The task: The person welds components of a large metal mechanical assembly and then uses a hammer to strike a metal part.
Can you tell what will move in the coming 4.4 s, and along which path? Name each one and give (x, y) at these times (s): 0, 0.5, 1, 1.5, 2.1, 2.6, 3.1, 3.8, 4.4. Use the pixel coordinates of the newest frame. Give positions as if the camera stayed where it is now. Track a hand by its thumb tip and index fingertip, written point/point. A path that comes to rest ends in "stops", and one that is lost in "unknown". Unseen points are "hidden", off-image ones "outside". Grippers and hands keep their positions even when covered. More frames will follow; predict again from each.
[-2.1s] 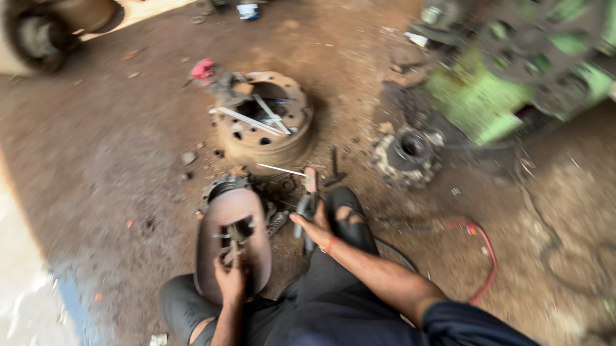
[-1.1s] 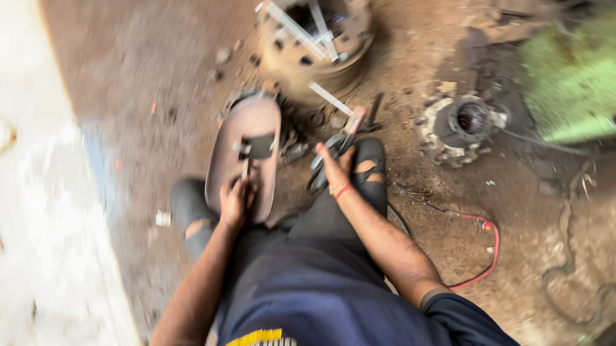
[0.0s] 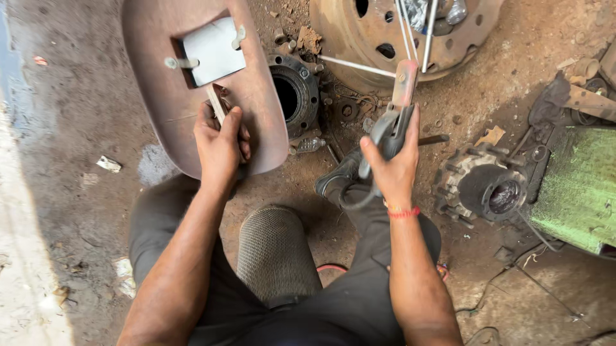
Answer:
brown handheld welding shield: (204, 72) (215, 68) (218, 73) (214, 69) (195, 57) (199, 67) (259, 73) (219, 64) (216, 66)
welding electrode holder with rod: (396, 117) (400, 111) (403, 116) (375, 123) (364, 117) (364, 119) (360, 116) stops
left hand: (238, 108)/(229, 100) (242, 107)/(238, 101) (243, 113)/(239, 108) (242, 117)/(239, 114) (227, 108)/(233, 117) (231, 109)/(241, 125) (267, 124)/(265, 141) (242, 111)/(248, 129) (242, 112)/(250, 130)
right hand: (362, 139)/(417, 105) (370, 132)/(422, 100) (372, 133)/(424, 107) (344, 148)/(397, 109) (337, 149)/(386, 105) (339, 147)/(382, 101) stops

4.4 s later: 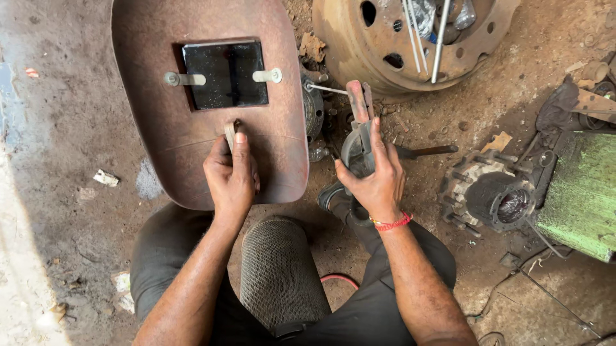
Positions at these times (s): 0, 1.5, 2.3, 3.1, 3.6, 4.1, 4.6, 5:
brown handheld welding shield: (214, 91) (210, 94) (311, 112) (213, 95) (201, 95) (260, 97) (306, 109) (310, 110)
welding electrode holder with rod: (360, 135) (367, 134) (378, 164) (399, 124) (369, 128) (368, 130) (384, 153) (380, 160)
left hand: (242, 137)/(250, 153) (239, 135)/(245, 154) (300, 167)/(289, 178) (242, 137)/(249, 153) (232, 132)/(243, 148) (270, 145)/(272, 156) (299, 163)/(287, 178) (300, 165)/(288, 177)
right hand: (341, 165)/(381, 119) (345, 162)/(386, 117) (353, 158)/(375, 137) (373, 144)/(417, 110) (348, 159)/(389, 114) (347, 158)/(386, 112) (360, 149)/(387, 117) (351, 157)/(374, 135)

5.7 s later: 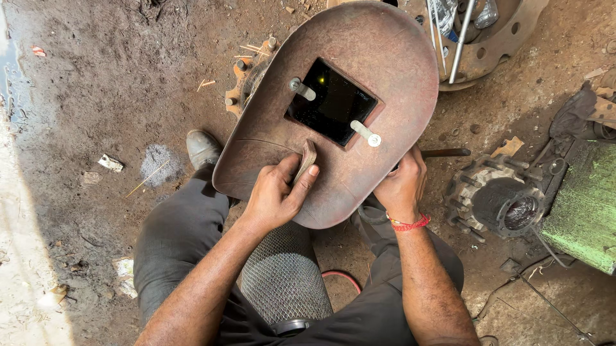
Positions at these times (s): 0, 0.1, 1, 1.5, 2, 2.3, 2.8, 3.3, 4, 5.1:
brown handheld welding shield: (329, 114) (329, 115) (329, 114) (201, 99) (217, 100) (219, 100) (230, 97) (334, 124) (336, 124) (219, 107)
welding electrode holder with rod: hidden hidden hidden (398, 130) (385, 133) (381, 138) (380, 138) hidden hidden (405, 129)
left hand: (316, 171)/(304, 182) (316, 171)/(304, 182) (316, 171)/(302, 183) (232, 134)/(242, 149) (243, 136)/(253, 155) (244, 138)/(255, 155) (254, 141)/(263, 155) (317, 180)/(306, 184) (319, 182)/(306, 188) (243, 141)/(251, 155)
right hand: (366, 158)/(385, 139) (366, 157)/(385, 139) (367, 158)/(387, 138) (368, 157)/(421, 118) (359, 163)/(406, 121) (357, 166)/(403, 122) (355, 167)/(401, 122) (367, 165)/(385, 146) (367, 166)/(385, 148) (373, 154)/(430, 119)

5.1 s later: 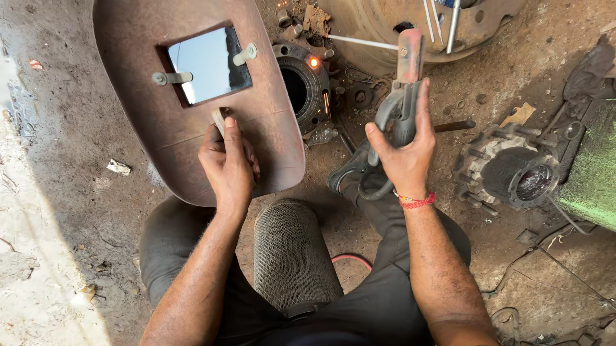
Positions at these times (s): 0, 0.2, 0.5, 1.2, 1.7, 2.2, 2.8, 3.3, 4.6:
brown handheld welding shield: (202, 86) (201, 89) (200, 85) (201, 83) (204, 83) (207, 82) (232, 75) (327, 97) (325, 96)
welding electrode holder with rod: (401, 96) (394, 98) (387, 96) (378, 102) (376, 103) (373, 103) (373, 102) hidden hidden
left hand: (230, 121)/(241, 135) (229, 119)/(241, 136) (228, 117)/(241, 136) (231, 115)/(243, 132) (233, 114)/(245, 131) (236, 114)/(247, 132) (258, 119)/(265, 128) (312, 158)/(299, 166) (311, 159)/(298, 166)
right hand: (369, 126)/(427, 82) (364, 130)/(420, 83) (359, 131)/(412, 80) (354, 137)/(400, 84) (352, 138)/(398, 84) (351, 137)/(394, 85) (350, 135)/(394, 82) (361, 140)/(381, 118) (361, 143)/(380, 118)

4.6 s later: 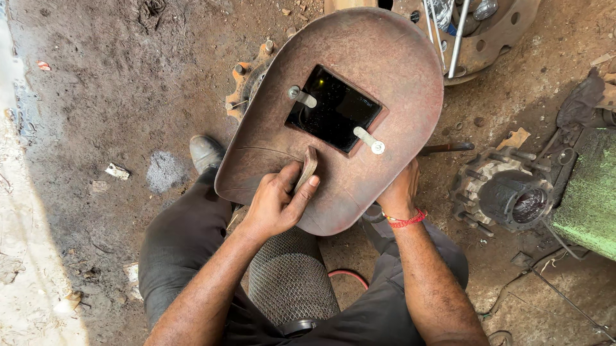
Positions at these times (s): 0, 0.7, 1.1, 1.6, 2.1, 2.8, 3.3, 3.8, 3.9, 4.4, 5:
brown handheld welding shield: (331, 121) (325, 122) (216, 108) (230, 120) (232, 121) (227, 129) (230, 136) (240, 139) (238, 142) (247, 148) (233, 131)
welding electrode holder with rod: hidden hidden (417, 124) (406, 128) (406, 128) (402, 130) (402, 133) (404, 132) (400, 134) (399, 135) (401, 130)
left hand: (315, 182)/(302, 188) (310, 178)/(300, 179) (247, 141)/(251, 148) (253, 151)/(256, 158) (256, 151)/(259, 160) (245, 150)/(251, 162) (243, 146)/(249, 160) (248, 147)/(252, 159) (250, 148)/(254, 157) (259, 155)/(261, 163) (250, 146)/(253, 153)
right hand: (362, 164)/(382, 141) (365, 157)/(394, 128) (380, 147)/(445, 114) (371, 154)/(434, 117) (374, 157)/(430, 119) (372, 158)/(426, 118) (373, 159)/(428, 120) (372, 156)/(428, 119) (371, 160)/(424, 120) (367, 162)/(424, 123) (369, 158)/(425, 120)

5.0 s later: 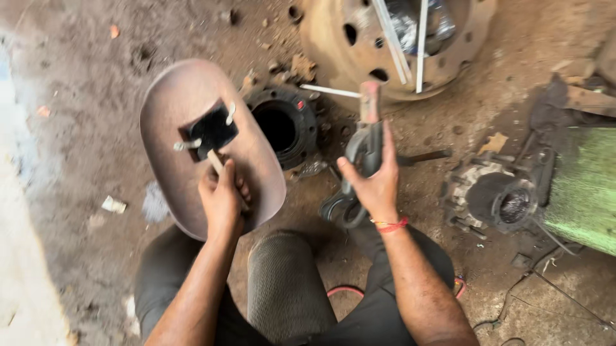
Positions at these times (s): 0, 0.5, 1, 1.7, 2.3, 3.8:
brown handheld welding shield: (213, 148) (255, 163) (281, 235) (276, 229) (288, 217) (277, 212)
welding electrode holder with rod: (367, 135) (367, 136) (308, 183) (292, 184) (311, 192) (305, 181)
hammer: (421, 157) (421, 157) (421, 157) (421, 157) (418, 157) (307, 116)
left hand: (230, 161)/(233, 167) (276, 187)/(268, 187) (317, 257)/(300, 251) (297, 240)/(295, 242) (311, 239)/(305, 241) (308, 232)/(295, 238)
right hand: (341, 162)/(388, 123) (347, 171)/(385, 126) (290, 223)/(320, 163) (302, 205)/(310, 166) (437, 166)/(438, 163) (333, 132)/(336, 113)

